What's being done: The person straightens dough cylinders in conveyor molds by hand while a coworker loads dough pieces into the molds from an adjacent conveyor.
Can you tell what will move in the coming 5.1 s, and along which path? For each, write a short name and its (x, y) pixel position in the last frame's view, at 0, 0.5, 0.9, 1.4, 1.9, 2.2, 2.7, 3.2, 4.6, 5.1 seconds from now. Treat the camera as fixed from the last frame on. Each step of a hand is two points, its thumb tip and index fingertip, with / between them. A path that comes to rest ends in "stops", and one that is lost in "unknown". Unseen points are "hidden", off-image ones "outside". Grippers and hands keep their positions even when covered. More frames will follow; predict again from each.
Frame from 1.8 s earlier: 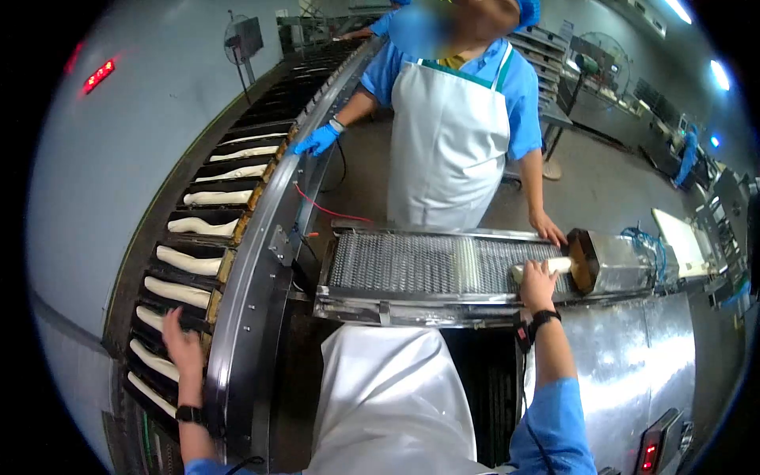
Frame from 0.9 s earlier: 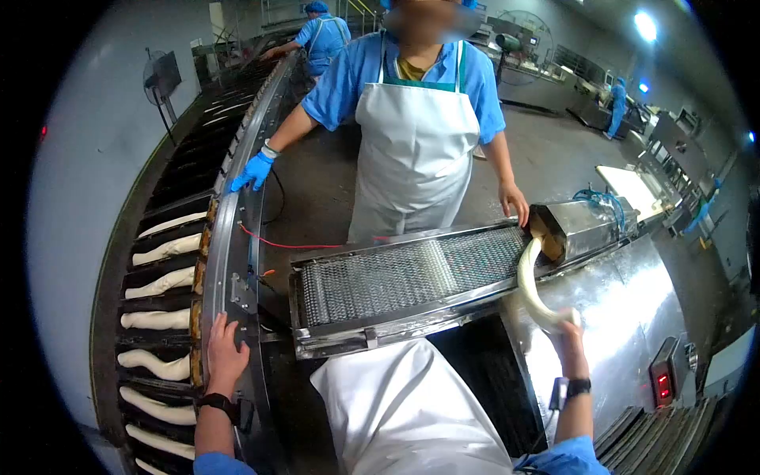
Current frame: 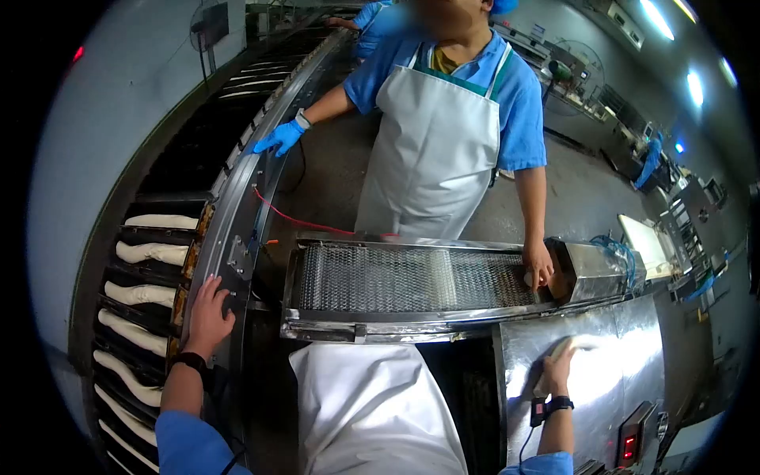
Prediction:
long white dough cylinder: (563, 350) (544, 336) (455, 235) (151, 270) (129, 314) (118, 333) (112, 345) (117, 332) (122, 327) (115, 324)
left hand: (226, 313)/(224, 294) (256, 318)/(252, 299) (240, 308)/(238, 292) (242, 293)/(240, 278) (186, 312)/(175, 290) (161, 317)/(133, 313) (163, 325)/(127, 314) (169, 309)/(134, 302) (177, 303)/(138, 299) (171, 297)/(132, 293)
right hand: (547, 360)/(573, 340) (541, 350)/(536, 351) (469, 277)/(419, 284) (396, 310)/(377, 277) (492, 351)/(481, 341) (484, 332)/(479, 320) (467, 299)/(489, 279) (472, 303)/(489, 280) (527, 291)/(536, 268) (528, 288)/(528, 277)

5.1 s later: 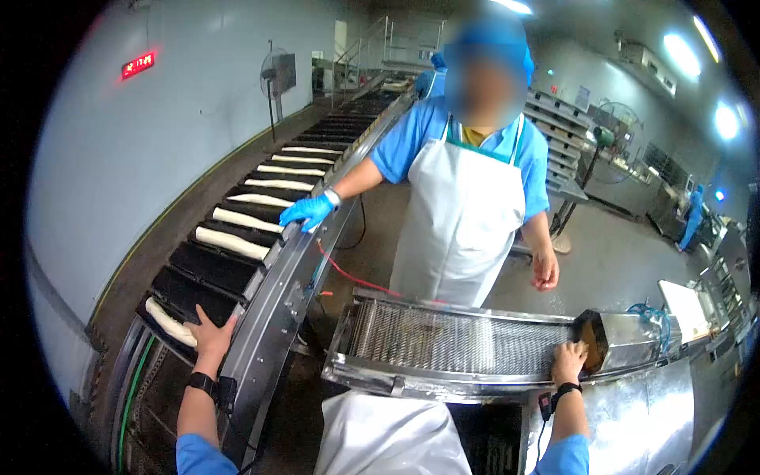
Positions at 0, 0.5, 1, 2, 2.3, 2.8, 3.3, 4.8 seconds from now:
long white dough cylinder: (572, 350) (550, 354) (200, 274) (184, 296) (180, 299) (175, 287) (152, 275) hidden
long white dough cylinder: hidden hidden hidden (566, 349) (566, 349) (564, 319) (530, 242) (145, 272)
left hand: (232, 320)/(193, 305) (232, 312)/(195, 299) (234, 307)/(192, 294) (228, 313)/(220, 302) (221, 319)/(208, 314) (214, 315)/(194, 301) (189, 313)/(172, 300) (301, 258)/(312, 248)
right hand: (562, 357)/(563, 347) (536, 362)/(543, 355) (310, 301)/(305, 226) (550, 381)/(564, 376) (557, 358)/(572, 344) (566, 331)/(565, 317) (541, 265)/(539, 251) (486, 247)/(485, 225)

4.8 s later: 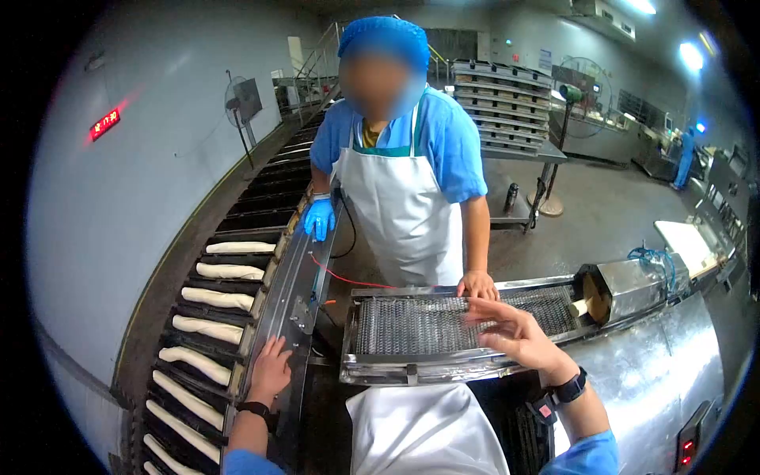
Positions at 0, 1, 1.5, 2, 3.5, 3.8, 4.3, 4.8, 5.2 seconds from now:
long white dough cylinder: (579, 308) (579, 308) (548, 329) (533, 345) (592, 390) (611, 397) (601, 430) stops
long white dough cylinder: hidden hidden hidden hidden (554, 337) (554, 337) (543, 337) (525, 355) (603, 388)
left hand: (285, 366)/(290, 350) (294, 417)/(291, 403) stops
right hand: (483, 343)/(474, 302) (549, 355)/(559, 326) (517, 355)/(514, 339) (500, 373)/(499, 355) (585, 409)/(591, 392) (612, 406)/(619, 393) (483, 371)/(477, 352) (544, 379)/(546, 368) (604, 434)/(622, 425)

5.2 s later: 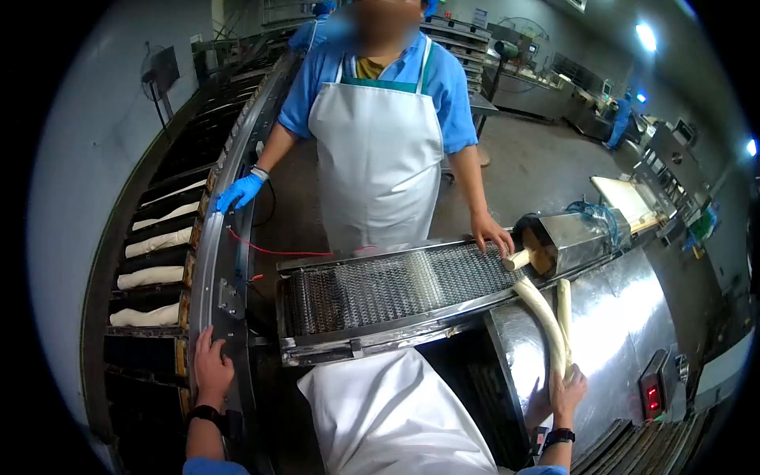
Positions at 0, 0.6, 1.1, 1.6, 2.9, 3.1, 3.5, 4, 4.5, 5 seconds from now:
long white dough cylinder: (565, 323) (561, 318) (558, 314) (559, 316) (138, 273) stops
long white dough cylinder: (550, 327) (560, 327) (556, 322) (554, 321) (131, 303) stops
left hand: (221, 361)/(219, 347) (221, 356)/(220, 342) (224, 358)/(224, 346) (223, 359)/(224, 347) (222, 314)/(223, 302) (219, 310)/(220, 298) (213, 311)/(214, 299) stops
right hand: (558, 376)/(577, 366) (563, 353)/(578, 353) (552, 359)/(571, 343) (547, 361)/(568, 343) (289, 261)/(279, 228) (383, 291)/(380, 273) (477, 317)/(492, 305) (470, 268)/(498, 265) (467, 266)/(492, 260) (474, 264)/(493, 249)

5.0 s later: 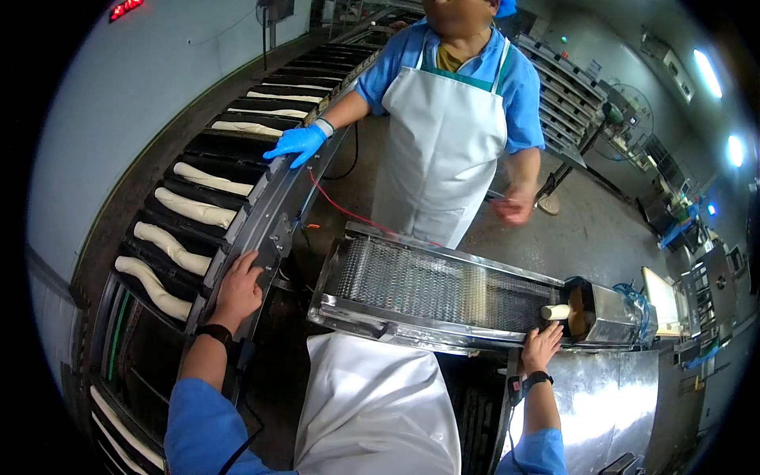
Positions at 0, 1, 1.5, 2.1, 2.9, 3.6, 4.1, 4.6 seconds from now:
long white dough cylinder: (556, 312) (529, 300) (214, 134) (217, 163) (217, 163) (217, 163) hidden hidden
long white dough cylinder: hidden hidden hidden (560, 306) (560, 306) (548, 266) (543, 284) (563, 417)
left hand: (251, 285)/(257, 272) (251, 287)/(256, 271) (250, 286)/(255, 272) (251, 284)/(256, 268) (263, 260)/(270, 244) (284, 220)/(290, 209) (264, 244)/(271, 229) (271, 243)/(272, 226)
right hand: (536, 330)/(557, 322) (526, 284)/(533, 276) (425, 77)/(408, 49) (539, 366)/(561, 363) (536, 311)/(552, 289) (513, 266)/(518, 257) (514, 317)/(526, 306) (578, 456)/(576, 463)

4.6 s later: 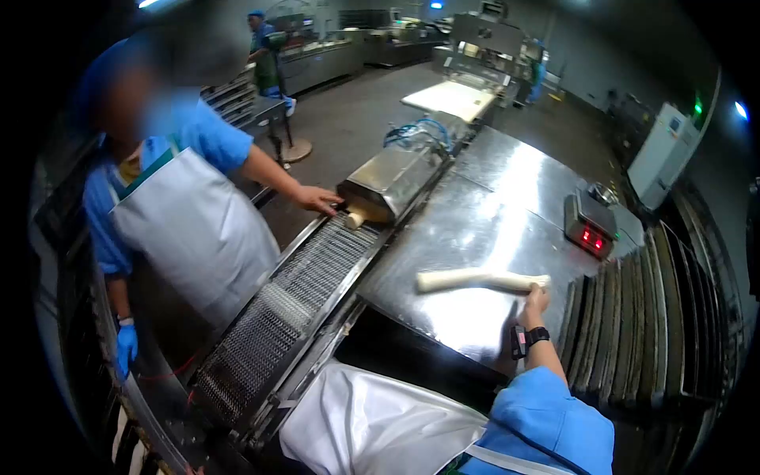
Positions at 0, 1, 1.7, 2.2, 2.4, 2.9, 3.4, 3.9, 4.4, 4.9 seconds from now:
long white dough cylinder: (481, 279) (417, 246) (260, 278) (136, 474) stops
long white dough cylinder: hidden hidden hidden hidden (342, 240) (342, 240) (327, 252) (319, 262) (308, 275) (162, 302)
right hand: (531, 282)/(538, 282) (425, 284)/(419, 259) (221, 347)/(225, 349) (182, 383)/(164, 355) (288, 316)/(284, 291) (343, 264)/(341, 236) (346, 263)/(333, 238) (318, 281)/(310, 266) (308, 308)/(294, 303) (108, 258)/(111, 253)

